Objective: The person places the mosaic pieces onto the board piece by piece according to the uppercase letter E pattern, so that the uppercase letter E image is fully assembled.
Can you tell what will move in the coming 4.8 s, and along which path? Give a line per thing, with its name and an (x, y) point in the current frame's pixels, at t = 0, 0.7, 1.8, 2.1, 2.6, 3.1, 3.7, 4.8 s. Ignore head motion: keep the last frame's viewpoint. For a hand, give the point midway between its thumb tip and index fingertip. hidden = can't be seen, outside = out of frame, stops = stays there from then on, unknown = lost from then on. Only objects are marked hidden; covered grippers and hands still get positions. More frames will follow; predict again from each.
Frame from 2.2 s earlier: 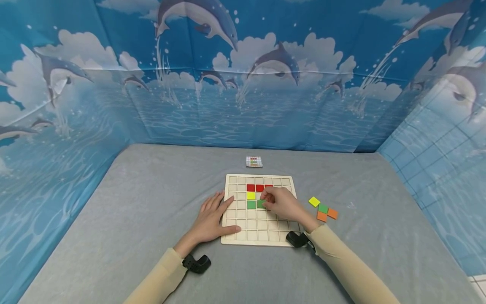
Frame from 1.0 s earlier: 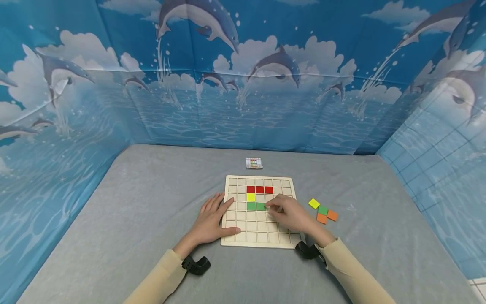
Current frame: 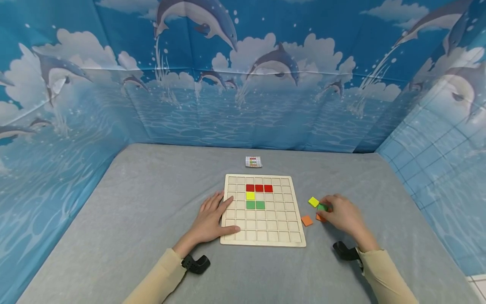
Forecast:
green square tile: (322, 209) (322, 208) (321, 206) (308, 203) (280, 204) (270, 205) stops
right hand: (326, 209) (327, 210) (324, 208) (312, 204) (287, 203) (277, 204) (278, 205) (300, 201)

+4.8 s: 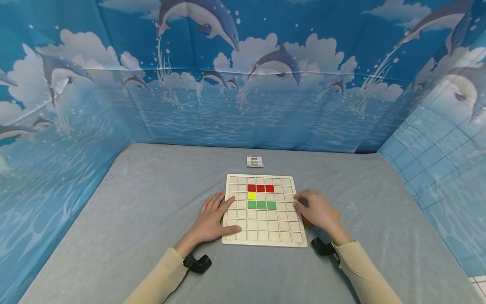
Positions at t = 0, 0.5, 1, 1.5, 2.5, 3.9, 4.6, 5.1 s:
yellow square tile: hidden (314, 202) (315, 203) (314, 203) (281, 208) (253, 214) stops
right hand: (301, 201) (318, 202) (324, 206) (322, 205) (291, 209) (262, 213) (262, 212) (265, 217)

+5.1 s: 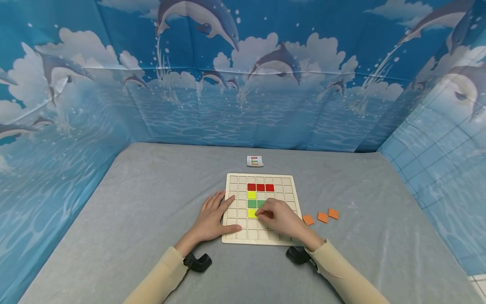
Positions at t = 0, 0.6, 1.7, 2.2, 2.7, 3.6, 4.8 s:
orange square tile: (308, 220) hidden (310, 217) (310, 214) (291, 211) (256, 222) (252, 223)
right hand: (265, 216) (295, 217) (315, 218) (314, 215) (296, 213) (264, 223) (262, 223)

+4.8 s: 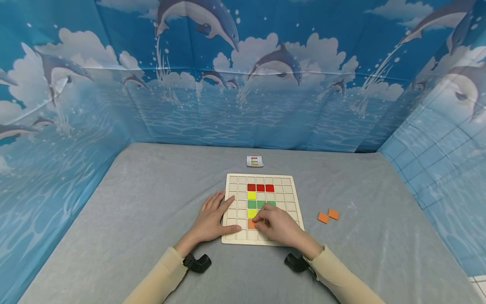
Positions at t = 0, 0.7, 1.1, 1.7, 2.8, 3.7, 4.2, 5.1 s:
orange square tile: (323, 218) (323, 218) (323, 218) (322, 218) (319, 218) (271, 222) (264, 224) (263, 225)
right hand: (262, 223) (286, 219) (313, 214) (326, 218) (324, 218) (279, 223) (272, 224) (273, 223)

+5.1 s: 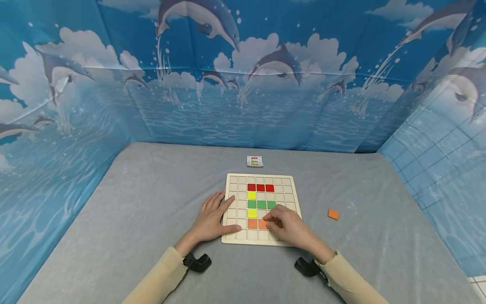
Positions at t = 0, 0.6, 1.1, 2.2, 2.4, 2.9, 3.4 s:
orange square tile: (333, 215) (333, 215) hidden (332, 216) (330, 217) (328, 218) (320, 214)
right hand: (273, 223) (277, 223) (310, 208) (335, 216) (335, 218) (333, 218) (323, 215)

